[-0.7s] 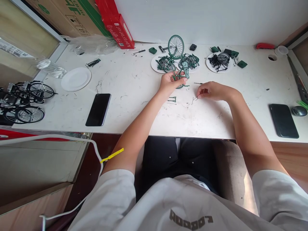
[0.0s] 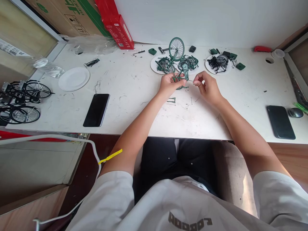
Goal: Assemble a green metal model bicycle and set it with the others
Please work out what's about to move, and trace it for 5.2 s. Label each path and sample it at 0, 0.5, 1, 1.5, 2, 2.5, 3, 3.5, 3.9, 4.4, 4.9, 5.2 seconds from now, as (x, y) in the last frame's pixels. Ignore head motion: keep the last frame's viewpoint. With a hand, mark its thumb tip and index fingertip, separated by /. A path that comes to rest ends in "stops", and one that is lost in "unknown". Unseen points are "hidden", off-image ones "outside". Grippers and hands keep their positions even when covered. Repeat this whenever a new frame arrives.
green metal model bicycle: (179, 65) (181, 65) (183, 66) (182, 65) (183, 65) (183, 65) (184, 66) (185, 66) (183, 65) stops
left hand: (188, 81)/(183, 77) (189, 83)/(184, 79) (190, 85)/(186, 79) (189, 84)/(185, 79) (189, 84)/(184, 78) (189, 84)/(184, 78) (190, 85)/(185, 79) (191, 86)/(186, 80) (192, 79)/(186, 79) (191, 80)/(186, 81) (192, 81)/(187, 81) (193, 82)/(188, 82)
right hand: (194, 81)/(194, 82) (194, 81)/(193, 83) (192, 82)/(193, 84) (190, 83)/(194, 86) (191, 84)/(192, 86) (190, 85)/(190, 85) (190, 83)/(196, 88) (191, 81)/(197, 88) (190, 82)/(196, 86) (191, 83)/(194, 86) (191, 83)/(194, 88) (193, 81)/(197, 91)

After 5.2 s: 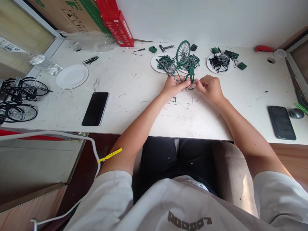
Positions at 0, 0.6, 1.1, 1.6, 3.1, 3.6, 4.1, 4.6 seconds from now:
green metal model bicycle: (184, 66) (182, 65) (183, 66) (181, 66) (176, 68) stops
right hand: (194, 80)/(198, 90) (191, 81)/(196, 84) (195, 79)/(196, 89) (193, 79)/(193, 83) (195, 81)/(194, 79) (191, 84)/(192, 84) (190, 86)/(192, 86) (191, 88)/(191, 86)

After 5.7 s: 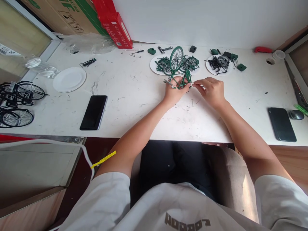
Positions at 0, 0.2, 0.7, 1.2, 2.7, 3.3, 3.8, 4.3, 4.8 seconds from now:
right hand: (194, 84)/(193, 85) (194, 84)/(194, 85) (192, 83)/(198, 91) (194, 82)/(195, 91) (192, 82)/(195, 87) (192, 84)/(193, 86) (190, 85)/(192, 87) (192, 84)/(191, 86) (192, 84)/(195, 90)

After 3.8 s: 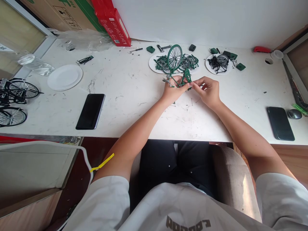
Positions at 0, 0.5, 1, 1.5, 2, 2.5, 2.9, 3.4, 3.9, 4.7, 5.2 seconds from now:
right hand: (190, 83)/(192, 86) (192, 83)/(191, 84) (192, 82)/(195, 88) (194, 80)/(198, 91) (190, 83)/(196, 87) (190, 84)/(192, 86) (190, 84)/(190, 83) (191, 82)/(193, 85) (194, 80)/(197, 90) (192, 81)/(195, 86) (191, 84)/(196, 87)

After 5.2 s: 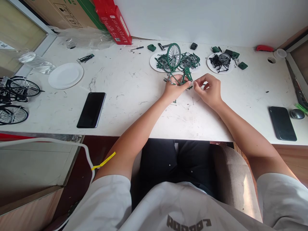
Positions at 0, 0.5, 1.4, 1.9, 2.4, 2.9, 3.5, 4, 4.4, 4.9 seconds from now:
left hand: (192, 82)/(188, 82) (192, 82)/(187, 82) (194, 80)/(188, 83) (194, 76)/(187, 82) (193, 76)/(188, 80) (194, 76)/(189, 81) (197, 77)/(190, 82) (194, 80)/(188, 82) (194, 81)/(188, 82) (195, 77)/(188, 82)

